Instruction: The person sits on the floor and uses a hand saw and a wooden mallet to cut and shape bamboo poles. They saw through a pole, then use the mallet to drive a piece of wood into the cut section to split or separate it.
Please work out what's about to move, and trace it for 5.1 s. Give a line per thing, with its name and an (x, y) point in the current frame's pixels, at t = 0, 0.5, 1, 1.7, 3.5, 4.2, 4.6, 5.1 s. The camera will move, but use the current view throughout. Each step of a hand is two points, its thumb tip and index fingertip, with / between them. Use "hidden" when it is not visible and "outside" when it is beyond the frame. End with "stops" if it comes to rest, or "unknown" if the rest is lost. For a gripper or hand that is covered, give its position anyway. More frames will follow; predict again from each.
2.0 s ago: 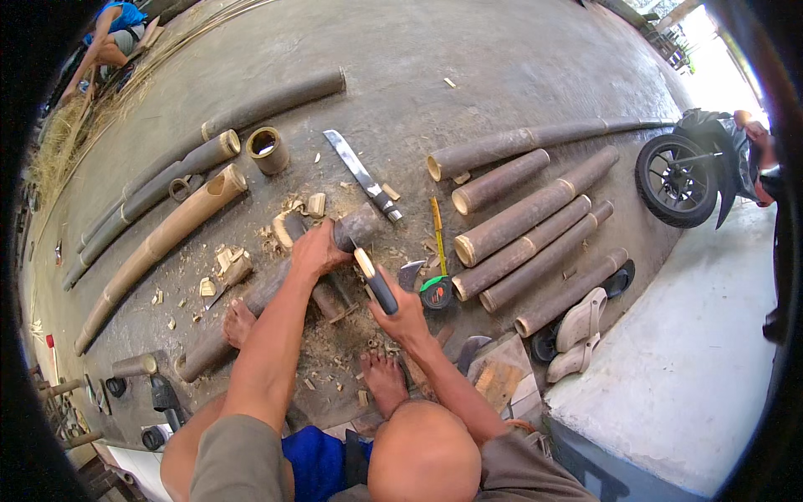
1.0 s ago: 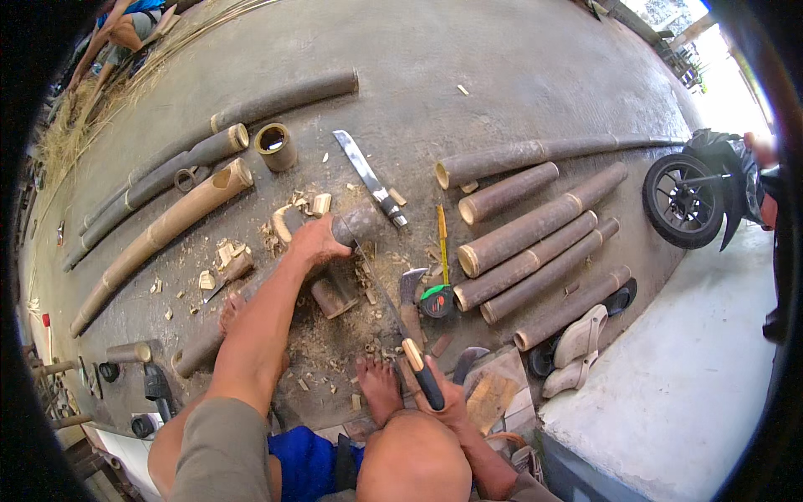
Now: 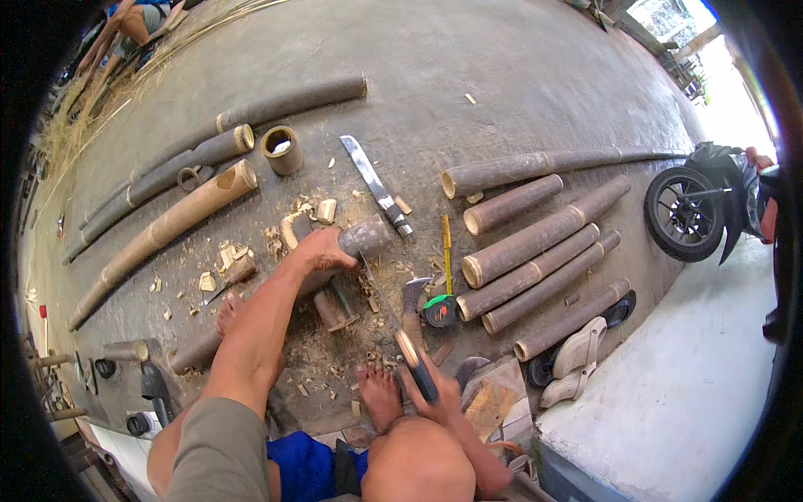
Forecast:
hand saw with black and orange handle: (401, 338) (404, 339) (405, 343) (397, 328) (430, 309) (530, 299) (524, 289) (524, 289)
bamboo pole with carved holes: (255, 297) (252, 297) (253, 298) (254, 303) (264, 299) (280, 294) (293, 287) (302, 285)
left hand: (351, 265)/(339, 243) (352, 267)/(338, 244) (354, 269)/(342, 250) (358, 273)/(343, 251) (363, 273)/(348, 240) (272, 320)/(287, 256) (265, 335)/(255, 279) (270, 339)/(263, 285)
right hand: (408, 384)/(424, 348) (411, 386)/(424, 350) (411, 386)/(426, 353) (402, 370)/(416, 334) (440, 378)/(454, 348) (482, 357)/(515, 340) (421, 318)/(445, 284) (390, 275)/(397, 261)

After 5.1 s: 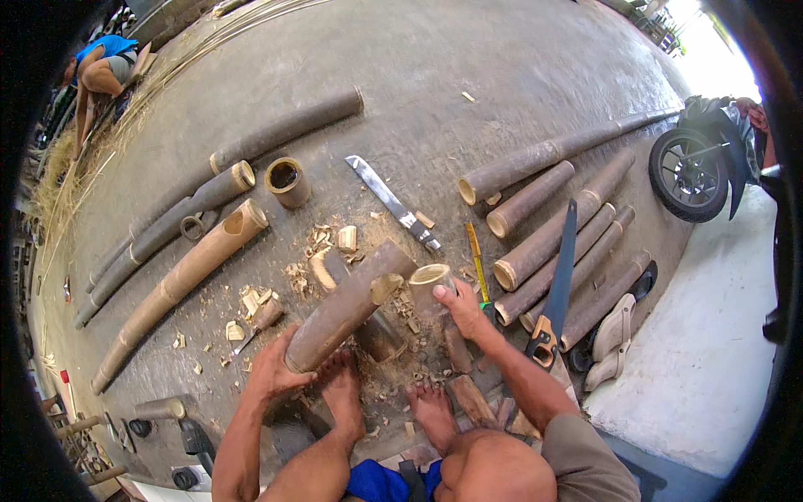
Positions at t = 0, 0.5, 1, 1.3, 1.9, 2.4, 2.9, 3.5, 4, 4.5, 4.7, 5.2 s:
bamboo pole with carved holes: (336, 319) (304, 310) (290, 349) (289, 357) (294, 354) stops
short bamboo offcut: (432, 290) (538, 291) (574, 308) (581, 309) (575, 299) stops
machete: (391, 202) (391, 202) (391, 202) (391, 202) (391, 202) (400, 204) (374, 286) (369, 281) (345, 280) (330, 289) (368, 277) (334, 281)
left hand: (314, 379)/(295, 325) (285, 376)/(259, 330) (276, 383)/(255, 349) (278, 390)/(262, 348) (301, 378)/(284, 334) (305, 379)/(287, 334) (308, 373)/(289, 334) stops
right hand: (428, 295)/(429, 278) (534, 287)/(535, 296) (567, 299)/(580, 307) (570, 302)/(594, 299) (445, 283)/(455, 262) (420, 240)/(426, 234) (409, 313)/(418, 301) (406, 313)/(416, 302) (400, 315)/(408, 301) (393, 317)/(399, 303) (405, 309)/(414, 299) (395, 314)/(405, 302)

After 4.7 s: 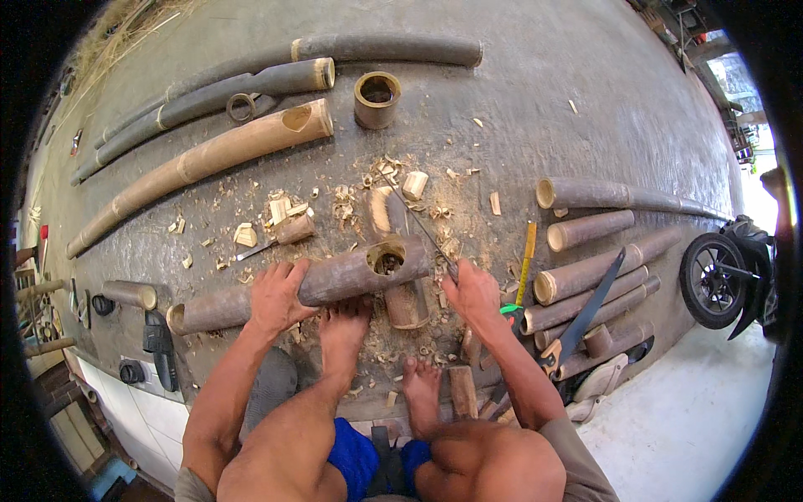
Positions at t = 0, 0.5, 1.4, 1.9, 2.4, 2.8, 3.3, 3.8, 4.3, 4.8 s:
machete: (427, 235) (392, 224) (379, 220) (398, 224) (413, 229) (408, 222) (392, 228) (382, 231) (419, 233) (386, 238)

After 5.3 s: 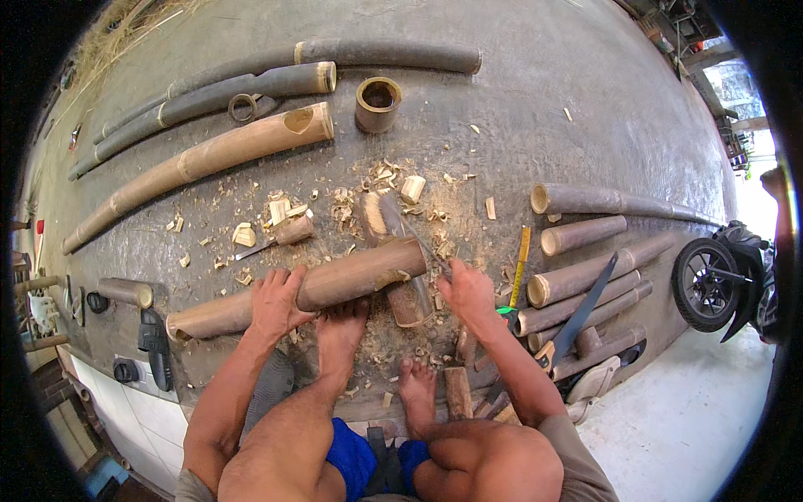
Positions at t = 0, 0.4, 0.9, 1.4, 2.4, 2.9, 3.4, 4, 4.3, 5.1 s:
machete: (419, 243) (420, 240) (368, 242) (420, 234) (389, 232) (384, 229) (393, 230) (383, 241) (385, 234) (374, 240)

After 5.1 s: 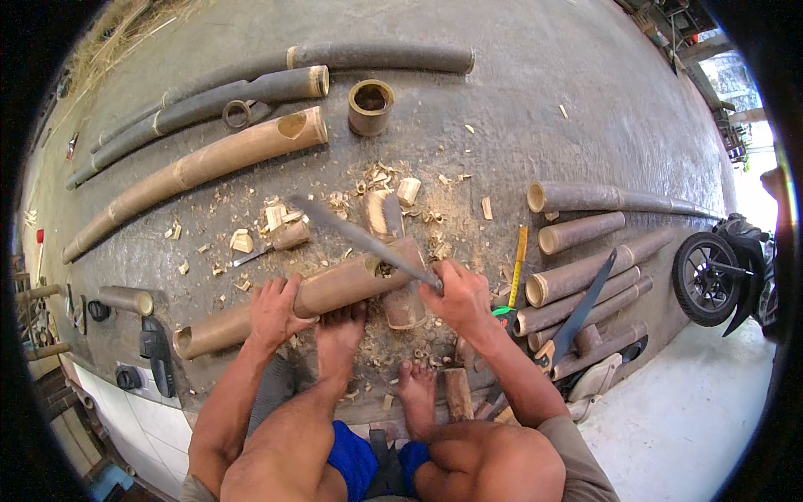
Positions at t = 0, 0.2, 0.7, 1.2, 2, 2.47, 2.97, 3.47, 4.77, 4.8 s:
machete: (370, 243) (386, 236) (417, 240) (420, 242) (366, 243) (396, 232) (360, 246) (431, 239) (390, 242) (407, 236)
right hand: (423, 285)/(440, 276) (426, 283)/(441, 274) (434, 277)/(451, 270) (442, 281)/(460, 276) (421, 283)/(436, 274) (430, 283)/(444, 274) (422, 281)/(439, 272) (439, 278)/(455, 273) (430, 278)/(443, 271) (431, 279)/(445, 271)

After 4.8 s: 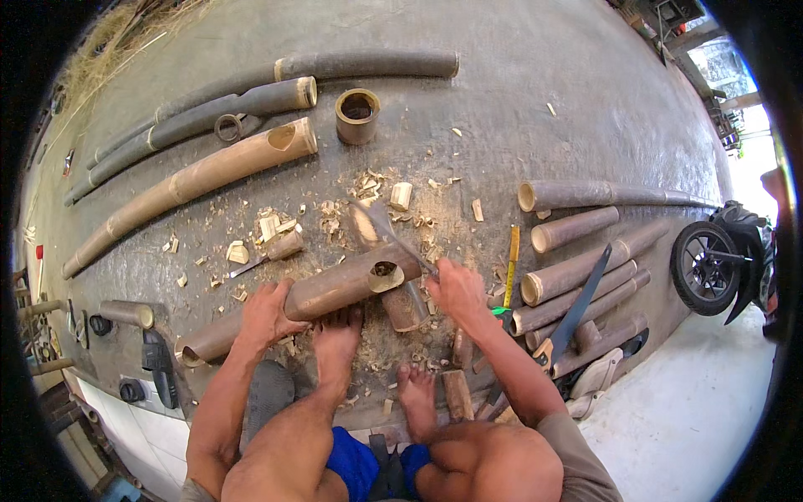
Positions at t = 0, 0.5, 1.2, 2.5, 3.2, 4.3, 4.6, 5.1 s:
machete: (399, 241) (404, 250) (359, 244) (415, 255) (414, 249) (381, 239) (414, 230) (395, 234)
right hand: (424, 283)/(438, 275) (427, 283)/(443, 274) (418, 283)/(435, 274) (429, 284)/(442, 275) (432, 281)/(445, 271) (429, 279)/(442, 273) (439, 276)/(452, 273) (426, 281)/(439, 272)

